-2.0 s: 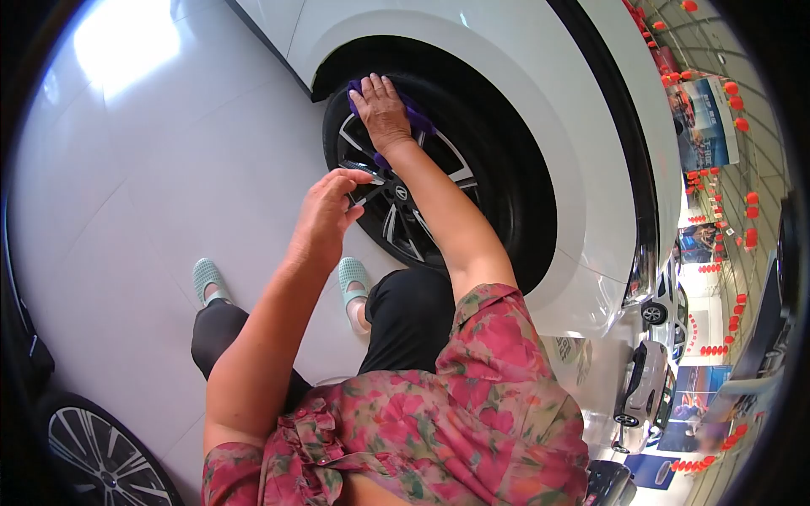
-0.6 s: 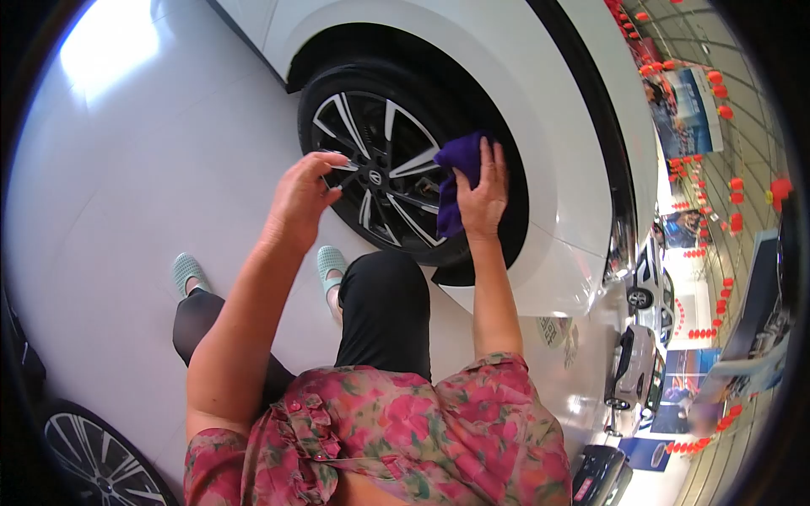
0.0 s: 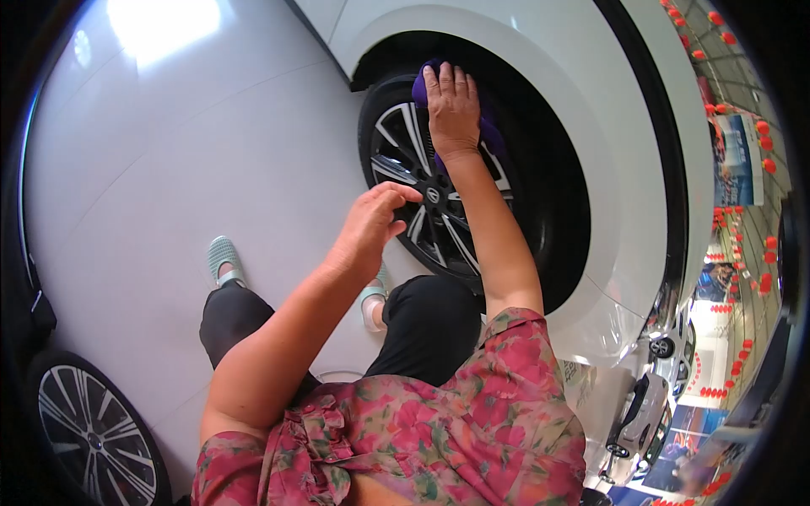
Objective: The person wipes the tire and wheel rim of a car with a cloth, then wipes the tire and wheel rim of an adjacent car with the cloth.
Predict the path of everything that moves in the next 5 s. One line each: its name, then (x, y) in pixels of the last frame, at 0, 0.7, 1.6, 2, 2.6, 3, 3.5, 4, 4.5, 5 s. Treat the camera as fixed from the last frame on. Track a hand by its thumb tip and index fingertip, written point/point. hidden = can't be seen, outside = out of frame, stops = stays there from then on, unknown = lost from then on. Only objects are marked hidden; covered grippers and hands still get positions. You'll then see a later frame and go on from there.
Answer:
purple cleaning cloth: (445, 106) (391, 138) (483, 296) (520, 248) (473, 129) (425, 131) (384, 149) (374, 217) (396, 201) (351, 192)
left hand: (400, 201)/(417, 197) (382, 215)/(397, 217) (373, 194)/(390, 190) (380, 196)/(393, 192) (384, 205)/(401, 202) (360, 194)/(377, 190) (324, 176)/(331, 153) (402, 208)/(410, 162) (363, 217)/(365, 175) (352, 177)/(350, 167)
right hand: (438, 92)/(433, 67) (366, 146)/(361, 134) (482, 297)/(474, 276) (526, 239)/(563, 225) (451, 115)/(452, 83) (384, 122)/(376, 104) (419, 121)/(398, 113) (440, 167)/(388, 157) (482, 155)/(440, 144) (396, 142)/(367, 122)

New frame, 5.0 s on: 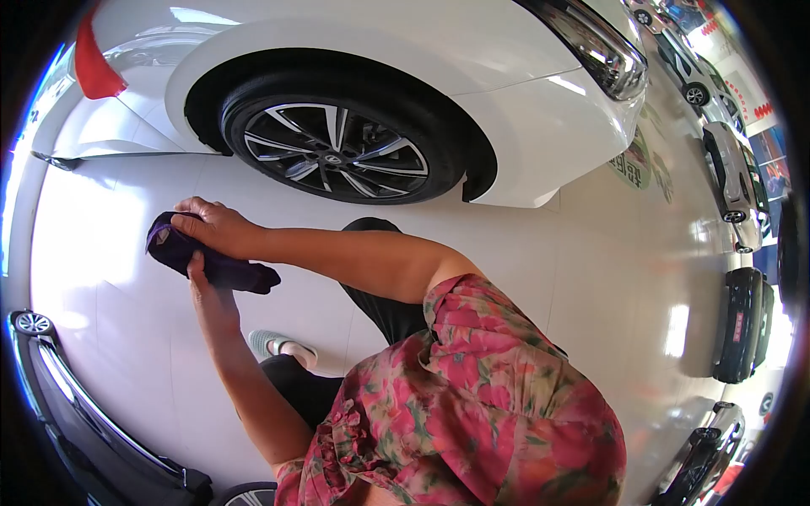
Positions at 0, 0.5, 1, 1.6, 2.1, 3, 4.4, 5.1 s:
purple cleaning cloth: (205, 254) (179, 236) (207, 227) (223, 245) (212, 278) (388, 173) (422, 195) (421, 198)
left hand: (189, 252)/(206, 236) (211, 251)/(187, 242) (206, 257)/(189, 242) (274, 476)/(293, 456) (253, 479)/(272, 473) (208, 266)/(214, 248) (211, 246)/(214, 234) (210, 252)/(213, 243)
right hand: (175, 222)/(179, 214) (175, 264)/(183, 207) (187, 206)/(189, 194) (197, 210)/(199, 215) (186, 253)/(185, 256) (393, 144)/(380, 142) (424, 166)/(410, 168) (429, 174)/(417, 175)

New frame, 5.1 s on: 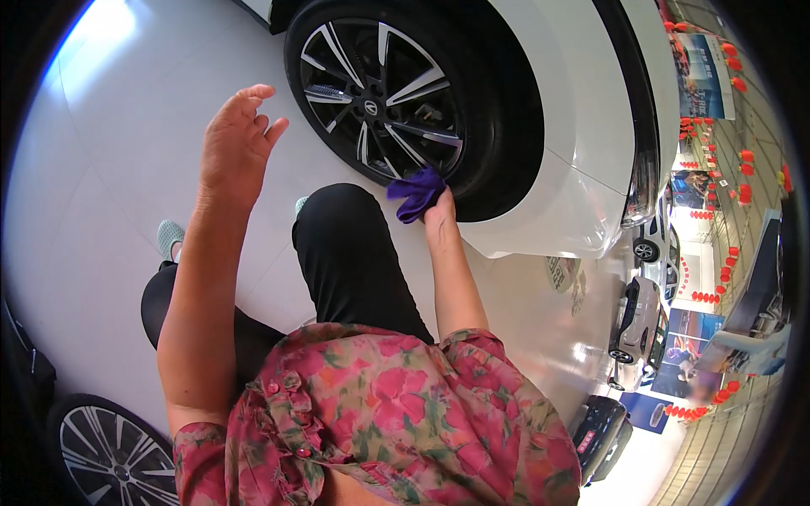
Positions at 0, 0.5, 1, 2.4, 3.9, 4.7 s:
purple cleaning cloth: (416, 194) (401, 194) (389, 182) (356, 148) (359, 60) (473, 71)
right hand: (437, 179)/(427, 172) (419, 174)/(409, 173) (401, 171)/(389, 167) (374, 130)/(364, 134) (394, 37)/(377, 32) (452, 84)/(499, 65)

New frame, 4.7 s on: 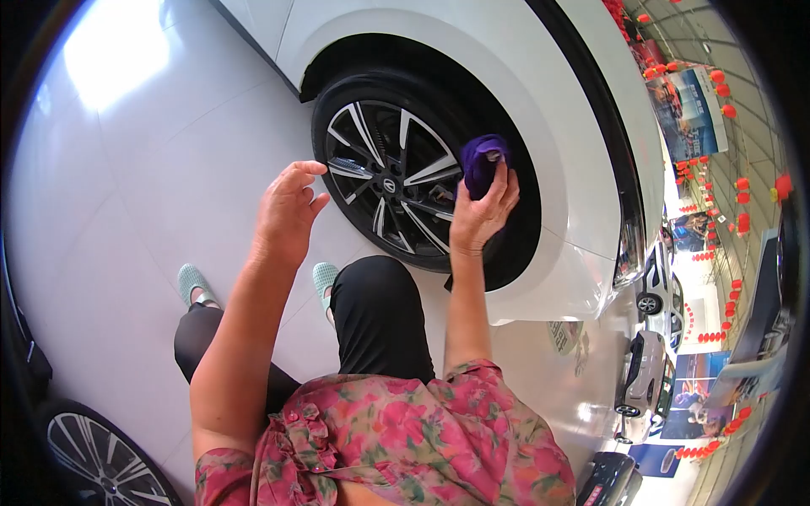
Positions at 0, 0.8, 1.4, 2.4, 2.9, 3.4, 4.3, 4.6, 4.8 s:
purple cleaning cloth: (482, 163) (430, 147) (448, 160) (484, 250) (450, 110) (389, 148) (307, 171) (390, 215) (357, 190)
left hand: (309, 174)/(316, 169) (300, 168)/(309, 165) (280, 177)/(289, 172) (284, 171)/(291, 170) (286, 171)/(293, 167) (302, 170)/(307, 165) (267, 156)/(263, 142) (301, 199)/(302, 192) (291, 215)/(289, 206)
right hand: (464, 175)/(504, 158) (436, 148)/(416, 126) (465, 171)/(461, 135) (492, 245)/(509, 219) (453, 123)/(468, 87) (400, 141)/(397, 120) (349, 167)/(349, 155) (369, 167)/(353, 149) (308, 273)/(284, 231)

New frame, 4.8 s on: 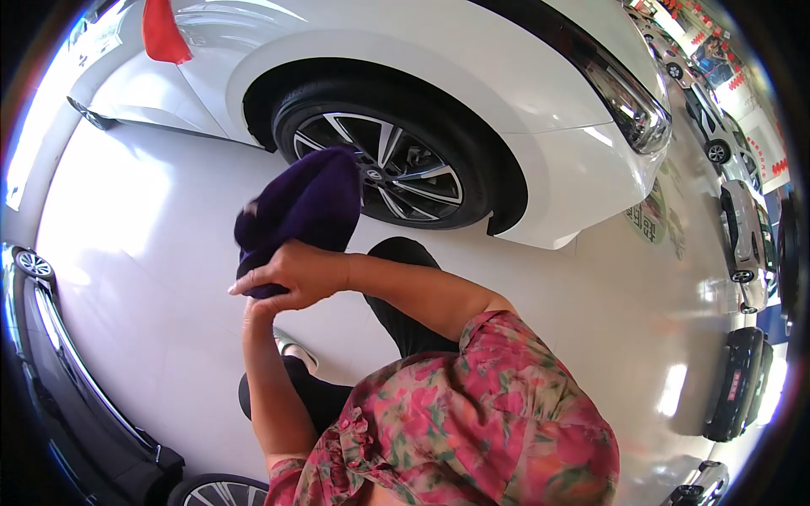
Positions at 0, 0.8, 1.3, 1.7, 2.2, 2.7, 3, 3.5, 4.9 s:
purple cleaning cloth: (301, 213) (209, 257) (237, 279) (283, 234) (288, 274) (236, 259) (290, 201) (383, 144) (359, 155)
left hand: (279, 256)/(277, 249) (255, 250)/(229, 238) (271, 259)/(251, 238) (264, 281)/(261, 267) (298, 282)/(272, 247) (204, 248)/(219, 232) (234, 235)/(237, 213) (264, 230)/(275, 225) (266, 226)/(277, 220)
right hand: (260, 305)/(239, 283) (268, 249)/(246, 241) (253, 248)/(248, 227) (274, 189)/(289, 202) (262, 247)/(274, 245) (252, 289)/(228, 214) (299, 168)/(304, 136) (351, 103)/(333, 75) (339, 117)/(315, 104)

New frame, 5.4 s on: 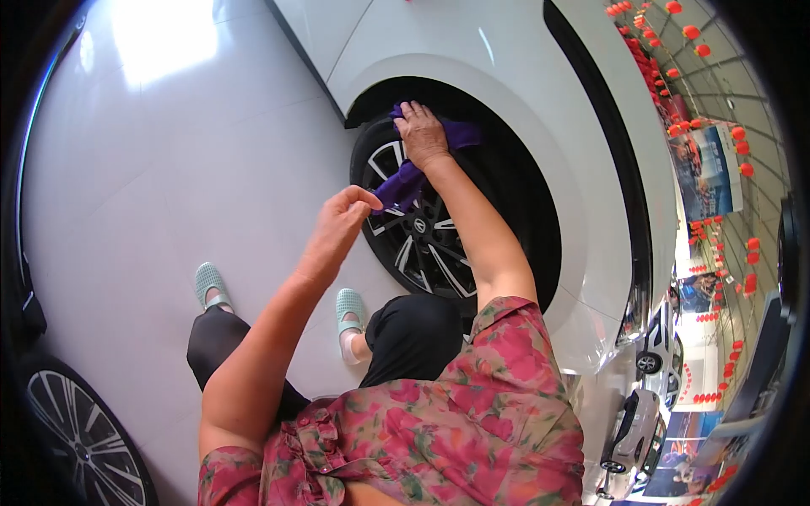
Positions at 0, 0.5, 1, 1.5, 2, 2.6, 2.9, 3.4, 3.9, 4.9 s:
purple cleaning cloth: (413, 164) (492, 264) (472, 229) (402, 158) (494, 272) (501, 278) (493, 229) (485, 307) (511, 300) (490, 310)
left hand: (367, 207)/(377, 210) (361, 212)/(373, 214) (365, 212)/(374, 218) (369, 207)/(378, 209) (370, 217)/(382, 217) (365, 210)/(376, 207) (374, 207)/(383, 204) (382, 220)/(389, 215) (370, 213)/(378, 209) (363, 217)/(375, 213)
right hand: (408, 126)/(403, 116) (512, 249)/(511, 226) (494, 191)/(500, 169) (417, 110)/(415, 106) (515, 269)/(516, 251) (521, 267)/(531, 252) (510, 213)/(520, 195) (495, 300)/(499, 289) (528, 273)/(539, 259) (500, 308)/(507, 294)

